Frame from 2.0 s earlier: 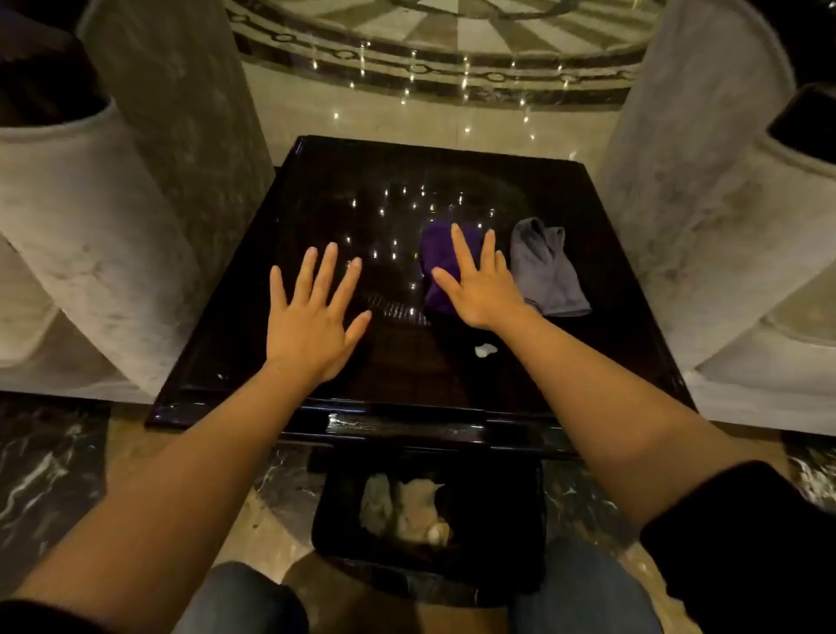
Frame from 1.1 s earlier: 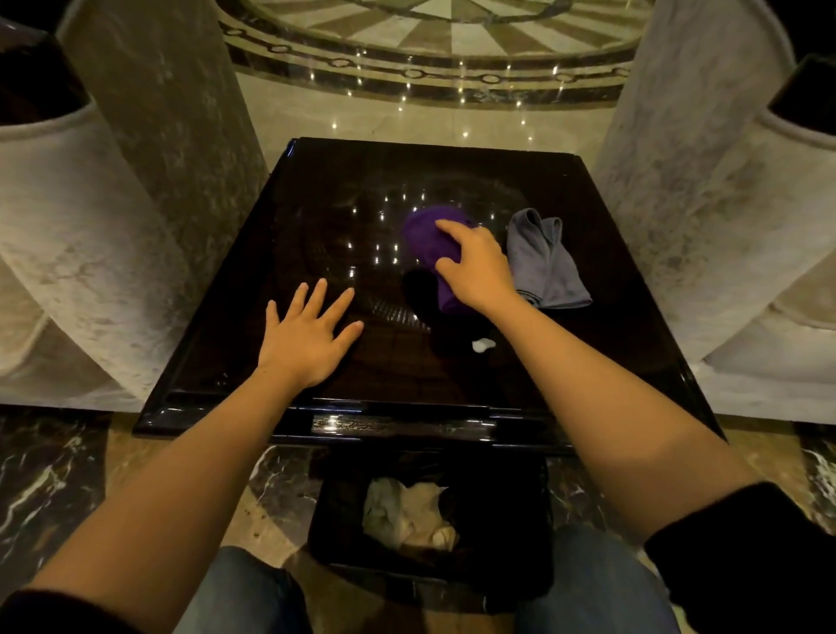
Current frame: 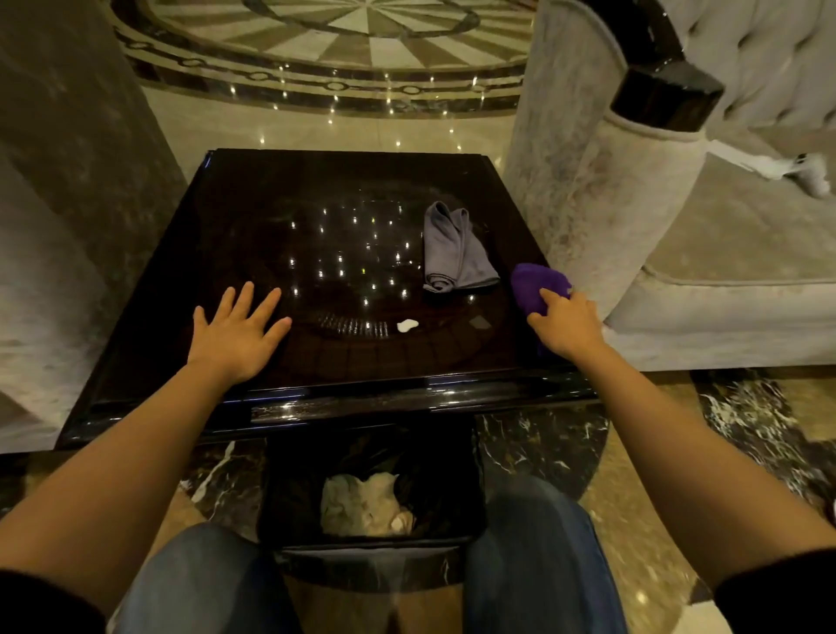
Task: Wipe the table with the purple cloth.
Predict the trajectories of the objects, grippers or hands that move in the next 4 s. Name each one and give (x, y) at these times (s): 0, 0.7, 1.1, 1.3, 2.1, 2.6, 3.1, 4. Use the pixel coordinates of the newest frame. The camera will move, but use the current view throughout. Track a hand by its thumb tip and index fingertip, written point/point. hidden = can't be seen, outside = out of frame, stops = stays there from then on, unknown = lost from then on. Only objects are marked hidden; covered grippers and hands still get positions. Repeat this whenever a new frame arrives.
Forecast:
purple cloth: (537, 293) (424, 291) (385, 318) (376, 340) (354, 451) (399, 392) (363, 451) (424, 381)
small white paper scrap: (406, 325) (406, 325) (397, 351) (396, 375) hidden hidden hidden hidden
right hand: (529, 312)/(544, 289) (430, 316)/(427, 287) (406, 335)/(384, 313) (400, 357)/(374, 335) (393, 443)/(354, 436) (428, 400)/(394, 379) (386, 458)/(352, 437) (444, 424)/(428, 386)

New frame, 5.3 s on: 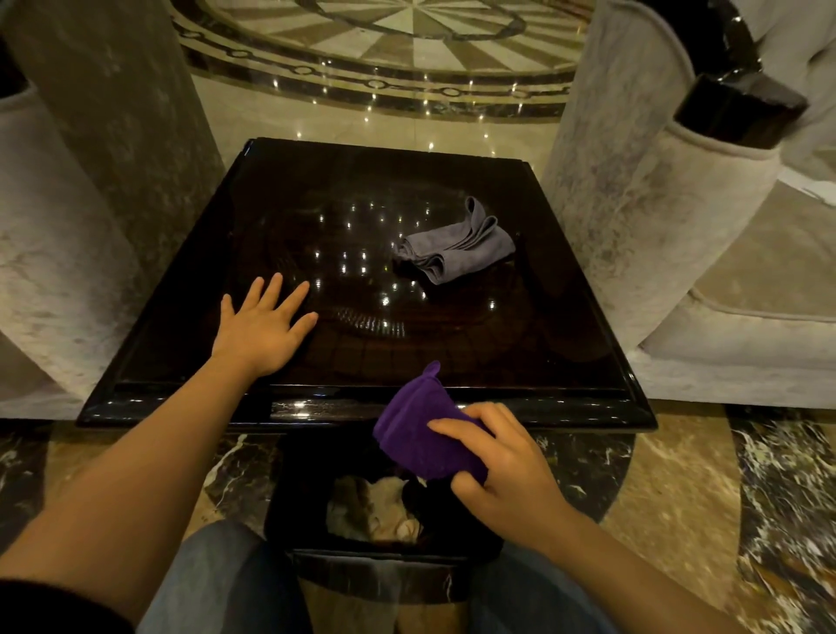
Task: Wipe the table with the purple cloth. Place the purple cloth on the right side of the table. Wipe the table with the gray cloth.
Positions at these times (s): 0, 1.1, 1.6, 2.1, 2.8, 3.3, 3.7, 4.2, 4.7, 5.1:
purple cloth: (425, 430) (494, 313) (550, 244) (550, 265) stops
gray cloth: (458, 246) (458, 246) (458, 246) (445, 245) (466, 222) (465, 255) (425, 288) (367, 363) (514, 308) (476, 324)
right hand: (452, 463)/(430, 422) (499, 336)/(498, 288) (547, 252)/(556, 244) (464, 217)/(502, 224) (472, 214)/(469, 189) (461, 255)/(458, 232) (427, 292)/(403, 273) (366, 375)/(338, 345) (521, 304)/(508, 277) (477, 322)/(470, 298)

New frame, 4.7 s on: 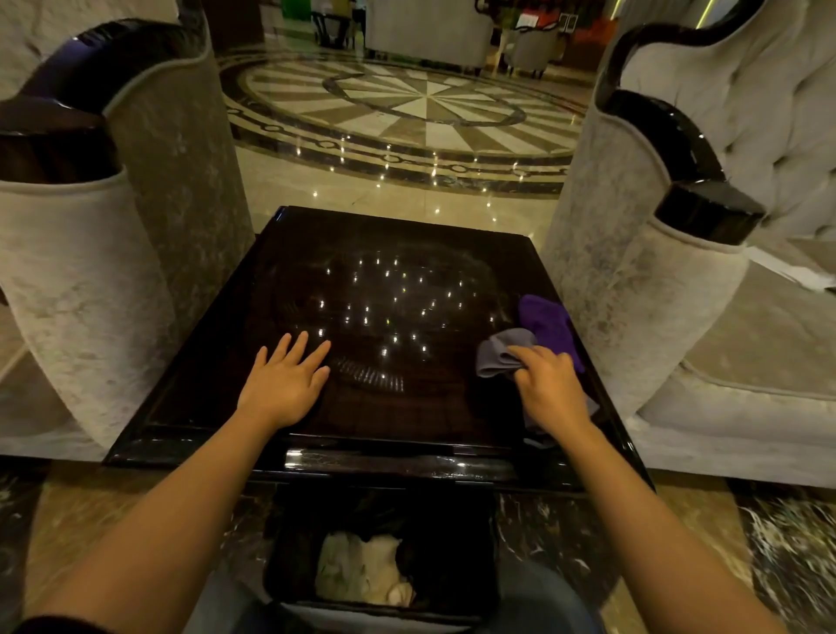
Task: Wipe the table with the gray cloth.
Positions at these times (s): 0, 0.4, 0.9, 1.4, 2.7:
gray cloth: (517, 371) (482, 384) (355, 416) (414, 314) (471, 306)
right hand: (524, 367)/(512, 342) (483, 382)/(477, 359) (349, 440)/(339, 433) (418, 317)/(425, 279) (454, 308)/(473, 281)

